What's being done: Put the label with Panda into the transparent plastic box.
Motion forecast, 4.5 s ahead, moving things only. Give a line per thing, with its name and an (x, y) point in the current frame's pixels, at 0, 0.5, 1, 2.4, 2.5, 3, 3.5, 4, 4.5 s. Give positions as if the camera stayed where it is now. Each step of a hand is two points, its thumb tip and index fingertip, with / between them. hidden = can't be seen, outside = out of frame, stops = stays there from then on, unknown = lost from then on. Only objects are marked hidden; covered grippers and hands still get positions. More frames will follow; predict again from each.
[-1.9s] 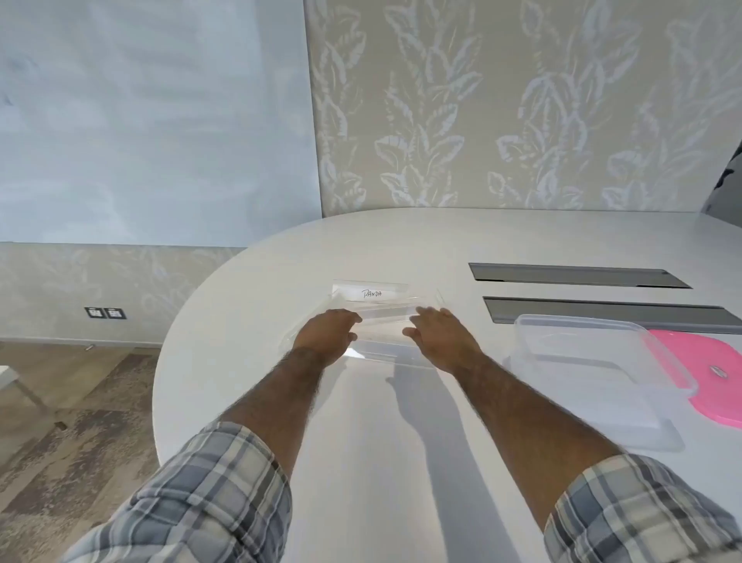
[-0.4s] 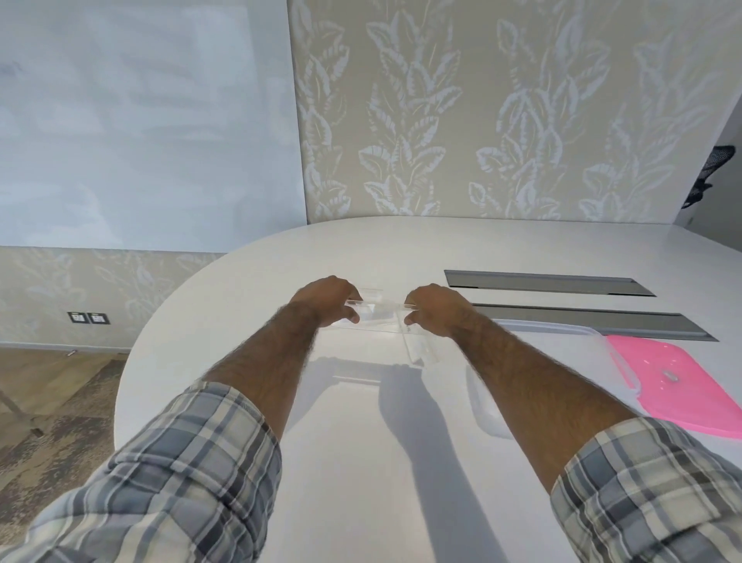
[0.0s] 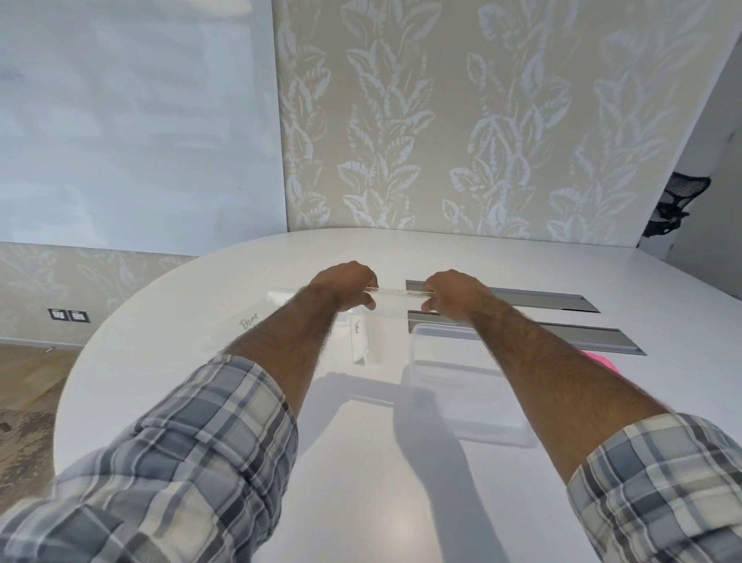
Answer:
clear acrylic label holder: (397, 302) (484, 331) (479, 351) (466, 370) (467, 371) stops
left hand: (374, 308)/(376, 293) (447, 335)/(456, 319) (440, 351)/(450, 339) (437, 366)/(441, 353) (442, 362)/(445, 350) (424, 318)/(418, 309) (321, 304)/(317, 279) (284, 314)/(288, 290) (290, 318)/(296, 295)
right hand: (429, 308)/(431, 295) (504, 339)/(501, 324) (499, 359)/(497, 345) (487, 372)/(486, 360) (482, 366)/(483, 356) (450, 320)/(455, 311) (375, 308)/(380, 287) (337, 300)/(344, 290) (332, 315)/(338, 304)

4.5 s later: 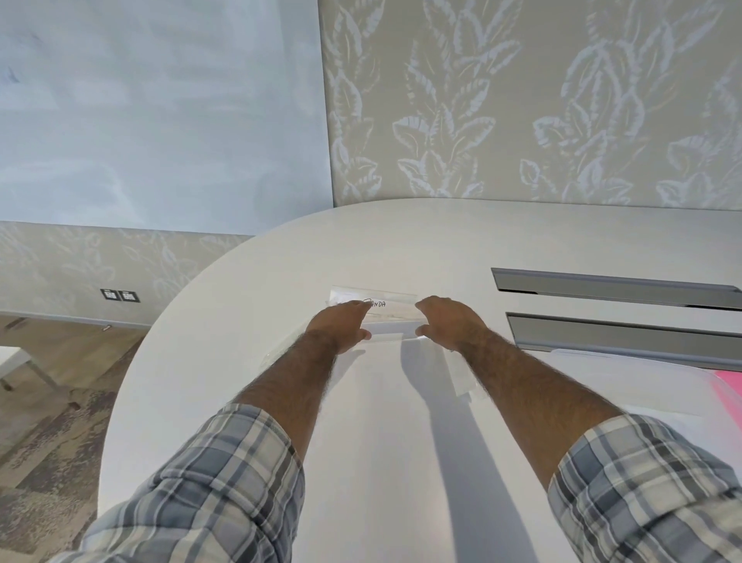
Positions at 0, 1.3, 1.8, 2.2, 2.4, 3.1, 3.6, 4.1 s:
clear acrylic label holder: (392, 329) (389, 351) (503, 325) (664, 370) (708, 403) (685, 431) (658, 440) (655, 454)
left hand: (367, 332)/(370, 300) (363, 357)/(366, 331) (467, 336)/(466, 309) (623, 383)/(611, 344) (665, 411)/(649, 371) (642, 436)/(630, 405) (622, 438)/(611, 416) (602, 434)/(595, 427)
right hand: (420, 330)/(424, 312) (423, 356)/(417, 333) (545, 334)/(532, 305) (730, 388)/(704, 350) outside outside/(720, 421) (725, 463)/(704, 433) (715, 467)/outside

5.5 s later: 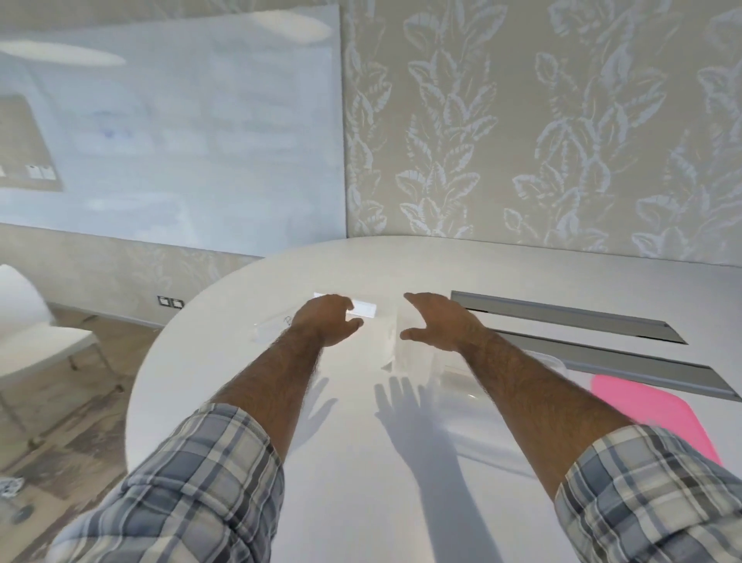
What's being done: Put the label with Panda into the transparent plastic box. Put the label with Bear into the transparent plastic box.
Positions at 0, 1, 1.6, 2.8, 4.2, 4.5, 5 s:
Bear label: (278, 324) (288, 313) (288, 322) (353, 315) (503, 364) (499, 369) (497, 381)
left hand: (355, 317)/(344, 305) (278, 329)/(265, 322) (268, 338)/(270, 325) (331, 326)/(342, 310) (472, 364)/(482, 342) (466, 368)/(478, 349) (462, 379)/(473, 363)
right hand: (397, 331)/(404, 292) (308, 309)/(304, 288) (303, 315)/(301, 299) (376, 319)/(376, 306) (526, 369)/(527, 353) (523, 374)/(523, 358) (519, 387)/(520, 373)

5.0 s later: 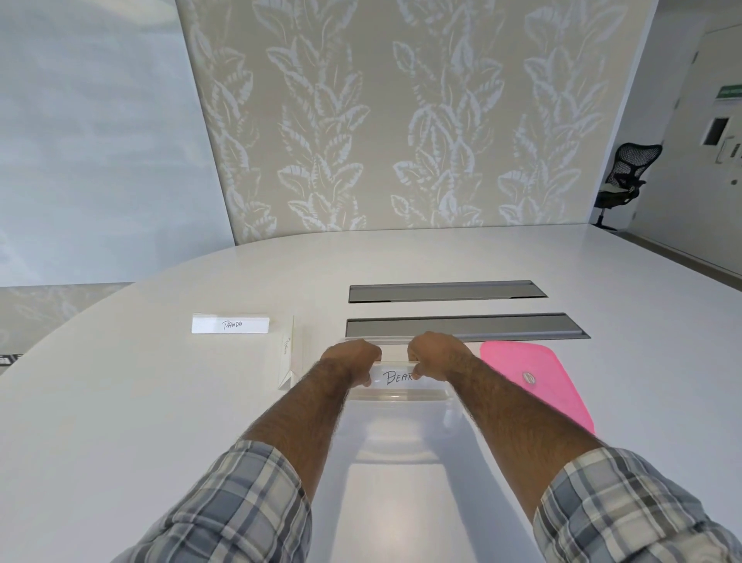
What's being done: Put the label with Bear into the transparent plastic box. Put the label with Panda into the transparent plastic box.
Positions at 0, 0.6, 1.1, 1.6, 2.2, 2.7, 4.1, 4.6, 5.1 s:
Panda label: (231, 324) (231, 324) (231, 324) (231, 324) (231, 324) (229, 322) (241, 345) (274, 326) (356, 329)
left hand: (362, 381)/(372, 360) (370, 384)/(377, 363) (323, 331)/(327, 310) (205, 316)/(207, 291) (180, 305)/(188, 284) (202, 315)/(210, 297) (194, 345)/(205, 329) (226, 330)/(235, 312) (316, 346)/(320, 325)
right hand: (417, 375)/(416, 360) (411, 376)/(415, 363) (359, 338)/(365, 321) (271, 313)/(282, 295) (237, 305)/(251, 281) (248, 313)/(262, 306) (247, 337)/(248, 327) (285, 322)/(283, 307) (381, 333)/(376, 316)

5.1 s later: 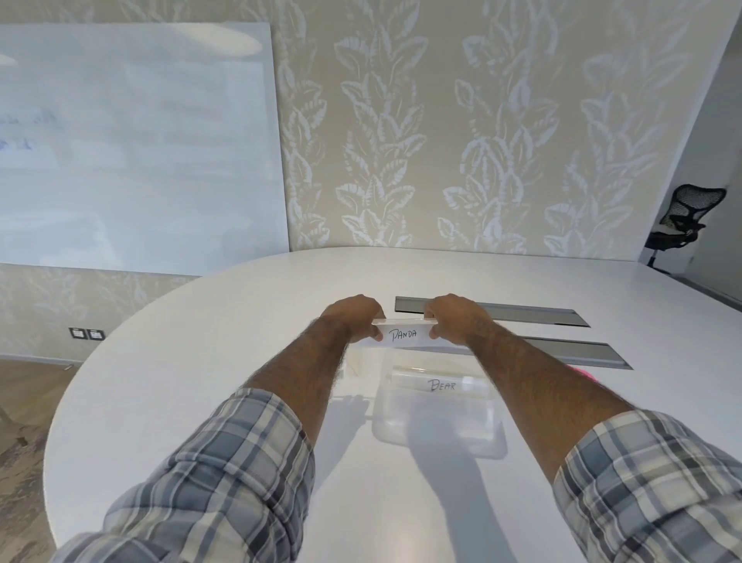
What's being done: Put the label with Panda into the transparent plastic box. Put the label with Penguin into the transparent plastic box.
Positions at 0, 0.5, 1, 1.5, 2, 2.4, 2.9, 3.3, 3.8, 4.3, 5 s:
Panda label: (403, 333) (443, 370) (448, 385) (446, 399) (444, 405) stops
Penguin label: (341, 348) (341, 348) (341, 348) (341, 348) (341, 348) (341, 348) (341, 348) (341, 348) (336, 344) (315, 344) (313, 351)
left hand: (377, 338)/(380, 322) (417, 373)/(419, 353) (420, 380)/(427, 369) (419, 387)/(425, 377) (416, 386)/(420, 385) (412, 385)/(419, 382) (365, 337)/(370, 323) (315, 324)/(324, 305) (286, 324)/(298, 305) (286, 333)/(301, 309) (286, 348)/(298, 339)
right hand: (434, 334)/(430, 319) (478, 375)/(474, 357) (482, 388)/(478, 373) (485, 393)/(478, 385) (484, 393)/(482, 388) (479, 392)/(479, 389) (426, 354)/(439, 352) (354, 336)/(372, 335) (330, 344)/(345, 336) (333, 342)/(326, 333) (332, 355)/(336, 341)

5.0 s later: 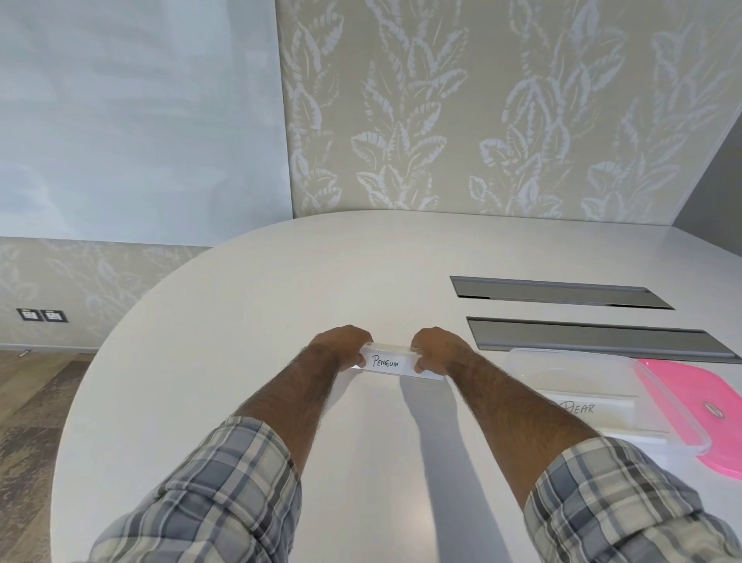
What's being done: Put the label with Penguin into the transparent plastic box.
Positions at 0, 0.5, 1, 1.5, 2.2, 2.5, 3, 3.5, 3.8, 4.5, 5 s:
Penguin label: (388, 361) (406, 353) (549, 348) (599, 377) (585, 395) (579, 399) (580, 407) (589, 414) stops
left hand: (358, 362)/(368, 346) (377, 355)/(385, 335) (516, 354)/(514, 330) (564, 377)/(556, 349) (548, 392)/(544, 367) (543, 396)/(540, 371) (541, 399)/(538, 385) (577, 377)/(560, 354) (605, 378)/(578, 333) outside/(720, 353) outside
right hand: (421, 369)/(418, 348) (448, 356)/(438, 329) (595, 349)/(576, 318) (643, 386)/(624, 356) (625, 399)/(608, 370) (619, 401)/(600, 373) (617, 409)/(602, 384) (620, 385)/(614, 370) (641, 387)/(633, 337) outside outside

